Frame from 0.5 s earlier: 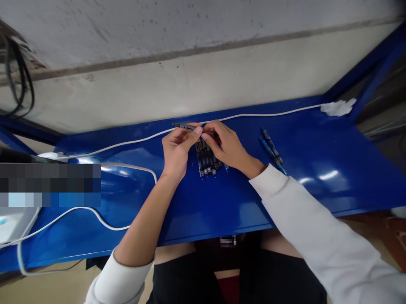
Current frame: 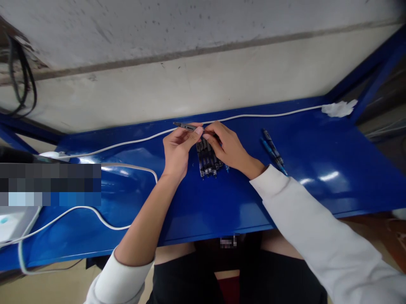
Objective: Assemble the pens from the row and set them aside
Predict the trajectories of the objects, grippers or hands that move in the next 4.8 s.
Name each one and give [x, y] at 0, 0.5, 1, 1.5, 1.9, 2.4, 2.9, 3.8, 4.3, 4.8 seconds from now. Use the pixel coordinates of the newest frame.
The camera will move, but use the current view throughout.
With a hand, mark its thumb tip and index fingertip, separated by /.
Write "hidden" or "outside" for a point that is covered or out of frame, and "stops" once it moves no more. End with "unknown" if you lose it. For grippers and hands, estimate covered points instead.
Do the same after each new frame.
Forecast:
black retractable pen: [194, 128] [194, 128] [194, 128] [194, 128] [194, 127] [195, 127] [196, 127] [223, 121] [246, 127] [245, 130]
left hand: [204, 129]/[201, 125] [204, 128]/[200, 125] [204, 128]/[200, 125] [203, 127]/[200, 127] [202, 126]/[198, 128] [202, 127]/[200, 131] [200, 127]/[201, 129] [179, 115]/[192, 116] [166, 114]/[184, 119] [184, 118]/[189, 125]
right hand: [205, 136]/[206, 138] [205, 136]/[204, 135] [203, 139]/[204, 133] [207, 136]/[205, 137] [205, 137]/[206, 132] [206, 134]/[206, 139] [206, 132]/[207, 142] [225, 102]/[226, 119] [266, 94]/[257, 123] [263, 98]/[258, 125]

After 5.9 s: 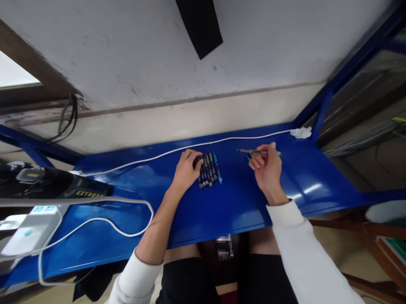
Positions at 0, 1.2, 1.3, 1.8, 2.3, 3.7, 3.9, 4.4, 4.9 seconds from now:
black retractable pen: [257, 152] [262, 164] stops
black retractable pen: [198, 171] [197, 172] [197, 171] [192, 173] [189, 169] [215, 136] [216, 136] [203, 152] [196, 154]
left hand: [200, 160]/[203, 156] [200, 161]/[198, 155] [200, 160]/[198, 156] [194, 163]/[195, 155] [195, 166]/[195, 159] [180, 145]/[188, 148] [185, 148]/[193, 150] [197, 150]/[201, 145] [192, 148]/[195, 148]
right hand: [274, 141]/[259, 151] [259, 165]/[256, 163] [262, 165]/[257, 165] [265, 165]/[259, 171] [209, 141]/[211, 152] [220, 134]/[212, 150] [217, 137]/[211, 153] [202, 153]/[201, 166] [201, 155]/[204, 167]

